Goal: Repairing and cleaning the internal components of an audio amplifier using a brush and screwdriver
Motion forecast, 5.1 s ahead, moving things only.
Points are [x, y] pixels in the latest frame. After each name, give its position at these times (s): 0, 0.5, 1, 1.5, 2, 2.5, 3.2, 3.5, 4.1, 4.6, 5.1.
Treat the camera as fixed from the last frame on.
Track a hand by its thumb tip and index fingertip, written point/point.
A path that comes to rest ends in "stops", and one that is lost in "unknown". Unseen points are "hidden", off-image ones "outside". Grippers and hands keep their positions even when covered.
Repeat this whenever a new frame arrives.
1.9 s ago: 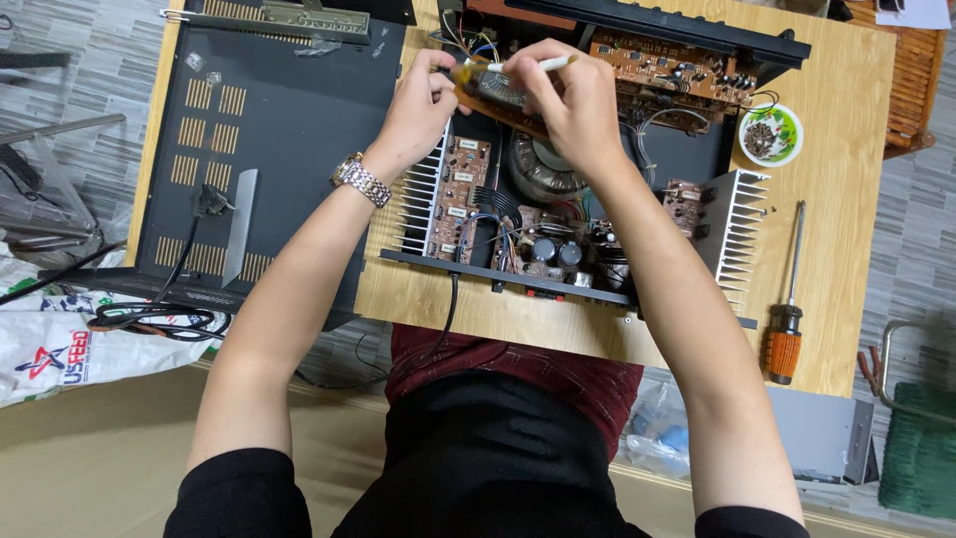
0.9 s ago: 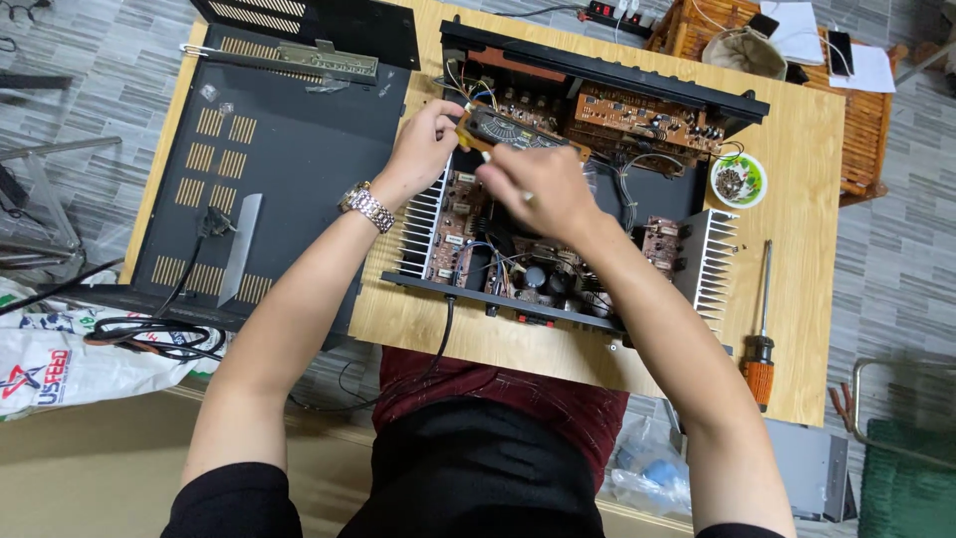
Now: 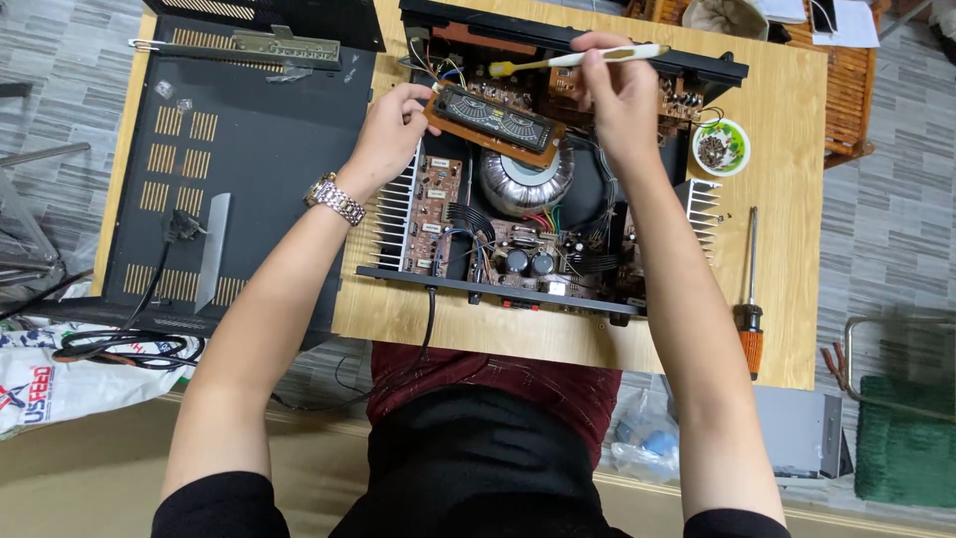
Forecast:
white-handled brush with yellow head: [575, 60] [570, 64] [618, 71] [615, 415] [596, 378] [582, 374] [574, 407] [822, 345] [777, 343] [770, 348] [767, 349]
display meter circuit board: [494, 123] [493, 123] [490, 126] [489, 124] [494, 123] [469, 125] [472, 120] [478, 123] [483, 125] stops
right hand: [588, 52]/[572, 46] [580, 55]/[560, 63] [627, 43]/[607, 78] [606, 423]/[601, 434] [578, 377]/[589, 384] [573, 367]/[582, 382] [564, 418]/[562, 414] [805, 331]/[804, 346] [740, 310]/[771, 323] [734, 313]/[765, 330] [728, 315]/[758, 330]

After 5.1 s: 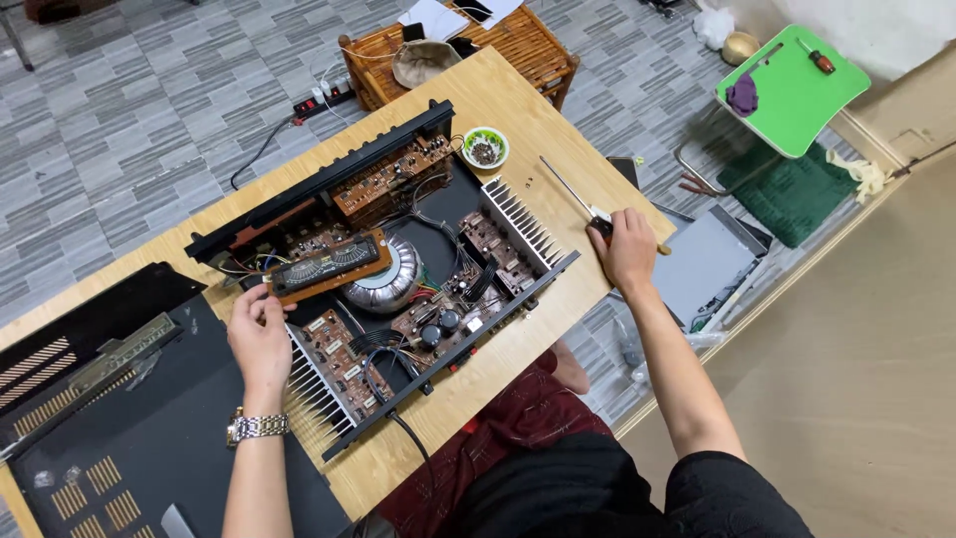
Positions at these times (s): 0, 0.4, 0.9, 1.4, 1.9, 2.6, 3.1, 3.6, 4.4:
white-handled brush with yellow head: [627, 229] [624, 226] [625, 222] [628, 219] [649, 197] [545, 250] [440, 151] [333, 184] [351, 194]
display meter circuit board: [327, 266] [325, 263] [326, 260] [325, 261] [322, 266] [320, 269] [307, 277] [318, 267] [316, 266]
left hand: [271, 302]/[266, 288] [268, 298]/[264, 284] [272, 293]/[269, 280] [270, 290]/[270, 281] [269, 294]/[269, 284] [268, 297]/[267, 288] [257, 303]/[254, 294] [257, 258]/[262, 287] [266, 259]/[259, 288]
right hand: [589, 230]/[612, 223] [586, 227]/[610, 222] [587, 224]/[611, 218] [594, 223]/[617, 220] [634, 192]/[637, 200] [518, 260]/[524, 252] [454, 163]/[434, 184] [343, 169]/[329, 177] [349, 187]/[340, 196]

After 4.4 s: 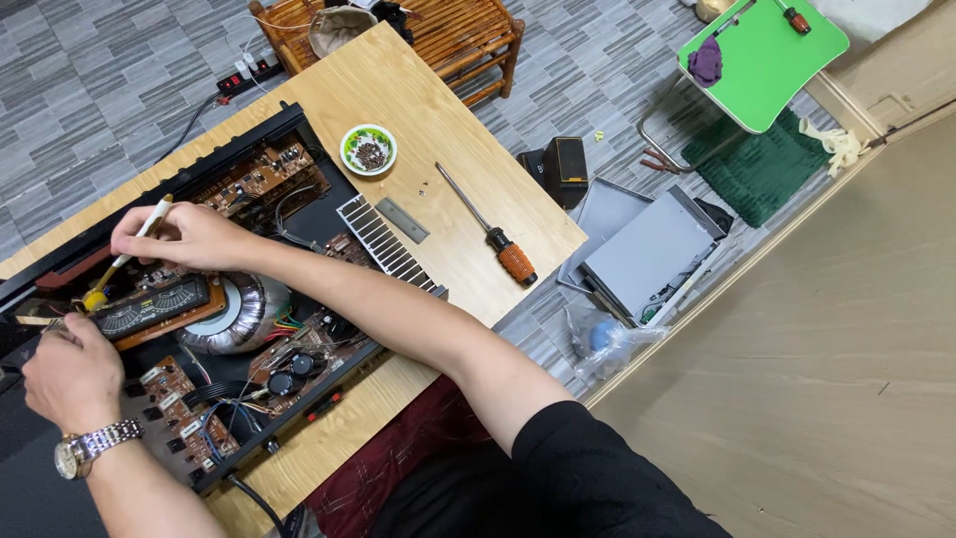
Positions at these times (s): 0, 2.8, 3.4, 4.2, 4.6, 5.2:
white-handled brush with yellow head: [128, 251] [142, 258] [134, 266] [122, 276] [108, 289] [108, 282]
display meter circuit board: [154, 309] hidden hidden hidden [128, 337] [129, 334]
right hand: [119, 246]/[116, 253] [126, 290]/[133, 291] [120, 288]/[128, 307] [106, 283]/[96, 289] [98, 286]/[88, 284] [95, 281]/[87, 282]

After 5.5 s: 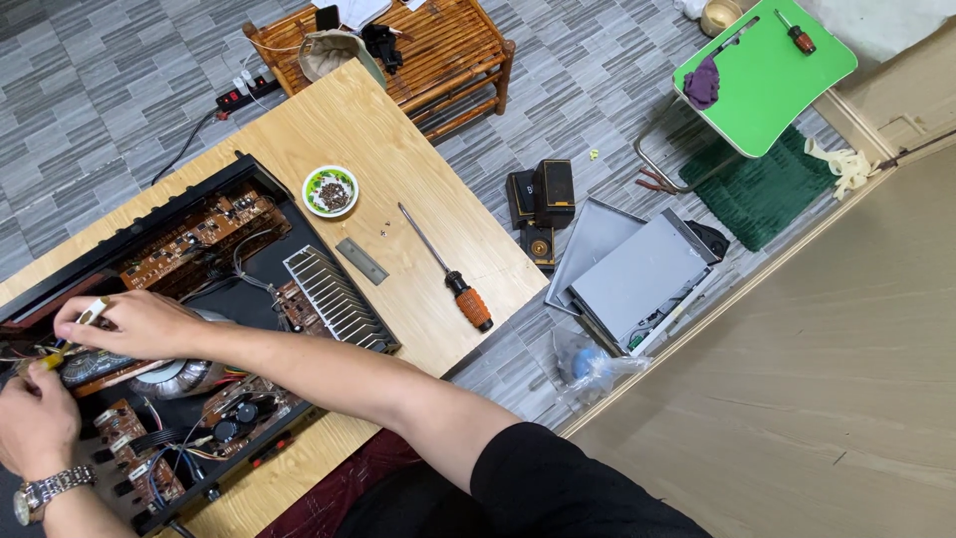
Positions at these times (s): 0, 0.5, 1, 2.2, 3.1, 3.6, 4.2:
white-handled brush with yellow head: [75, 332] [80, 339] [48, 338] [62, 325] [88, 318] [84, 312] [82, 309]
display meter circuit board: [108, 369] [112, 371] [120, 362] [134, 359] [127, 377] [118, 376] [122, 371]
left hand: [36, 360]/[51, 390] [36, 375]/[48, 393] [37, 367]/[50, 407] [58, 383]/[72, 399] [63, 390]/[74, 401] [62, 379]/[68, 386] [62, 376]/[70, 388]
right hand: [61, 332]/[56, 328] [63, 338]/[60, 335] [46, 330]/[42, 333] [53, 324]/[48, 329] [61, 315]/[71, 332] [60, 311]/[83, 330] [50, 306]/[92, 319]

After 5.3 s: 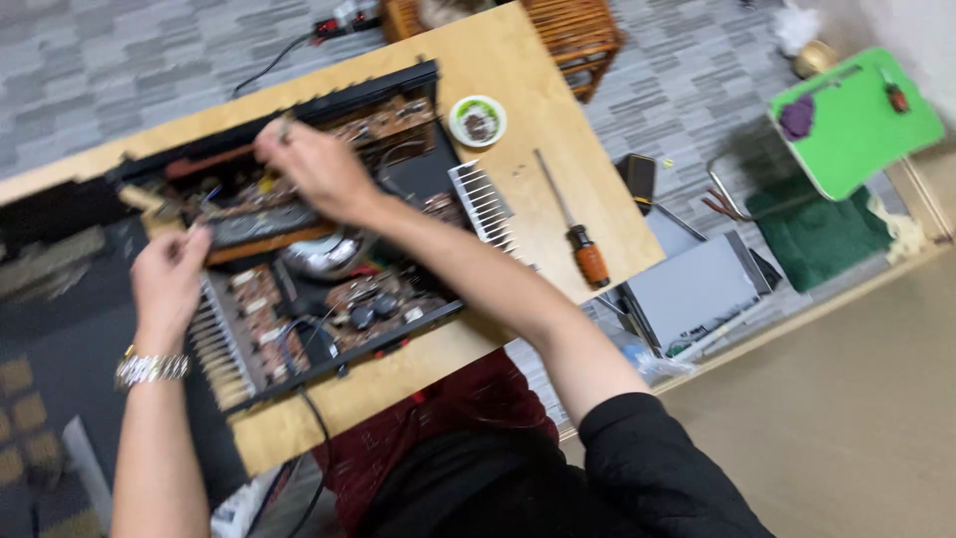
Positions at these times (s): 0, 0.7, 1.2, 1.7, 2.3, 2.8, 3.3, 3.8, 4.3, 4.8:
white-handled brush with yellow head: [276, 152] [268, 154] [269, 159] [261, 169] [253, 188] [239, 287] [209, 222] [268, 148] [767, 206] [745, 469]
display meter circuit board: [266, 232] [266, 227] [260, 225] [257, 225] [254, 232] [270, 221] [290, 244] [287, 259] [272, 267] [274, 255]
left hand: [203, 233]/[201, 250] [199, 226]/[194, 259] [199, 226]/[191, 253] [193, 226]/[191, 251] [202, 230]/[200, 259] [208, 229]/[205, 242] [225, 251]/[228, 259] [230, 263]/[227, 268] [233, 266]/[220, 268] [238, 246]/[224, 248]
right hand: [271, 138]/[259, 154] [257, 142]/[261, 163] [259, 148]/[265, 163] [266, 147]/[278, 167] [236, 186]/[246, 193] [213, 280]/[206, 264] [197, 234]/[204, 239] [253, 157]/[261, 169] [761, 211]/[746, 216] [754, 451]/[734, 464]

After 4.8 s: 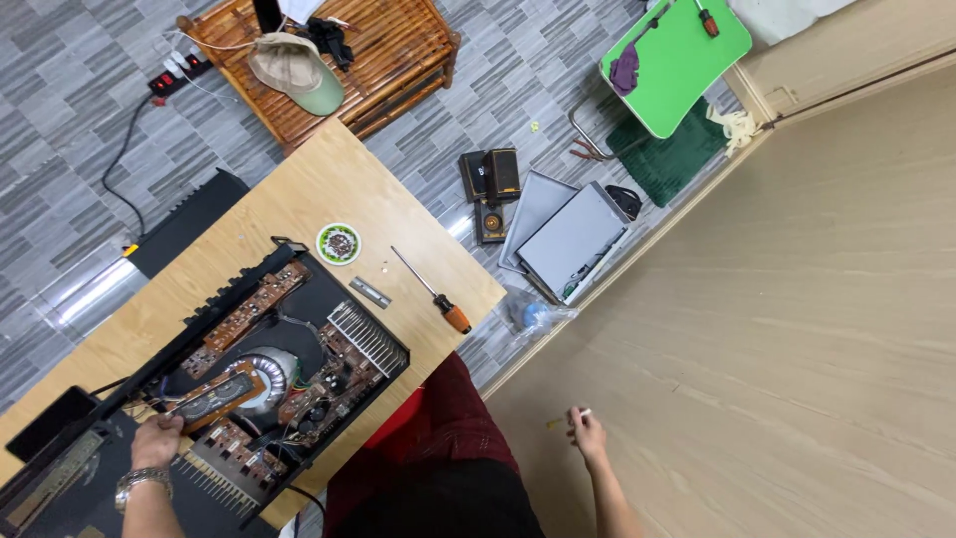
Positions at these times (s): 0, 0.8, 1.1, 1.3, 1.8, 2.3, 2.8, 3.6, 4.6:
white-handled brush with yellow head: [571, 417] [554, 360] [519, 320] [424, 321] [344, 380] [292, 399] [232, 391] [247, 367] [246, 385]
display meter circuit board: [217, 399] [219, 396] [232, 379] [231, 378] [226, 394] [220, 407] stops
left hand: [189, 410]/[179, 410] [186, 413]/[181, 409] [193, 397]/[194, 398] [189, 399]/[186, 393] [190, 425]/[182, 413] [184, 437]/[174, 424] stops
right hand: [573, 407]/[567, 413] [560, 355]/[552, 361] [520, 312]/[511, 320] [433, 310]/[431, 320] [350, 382]/[352, 377] [302, 400]/[295, 396] [234, 385]/[227, 389] [245, 360]/[250, 363] [244, 382]/[248, 383]

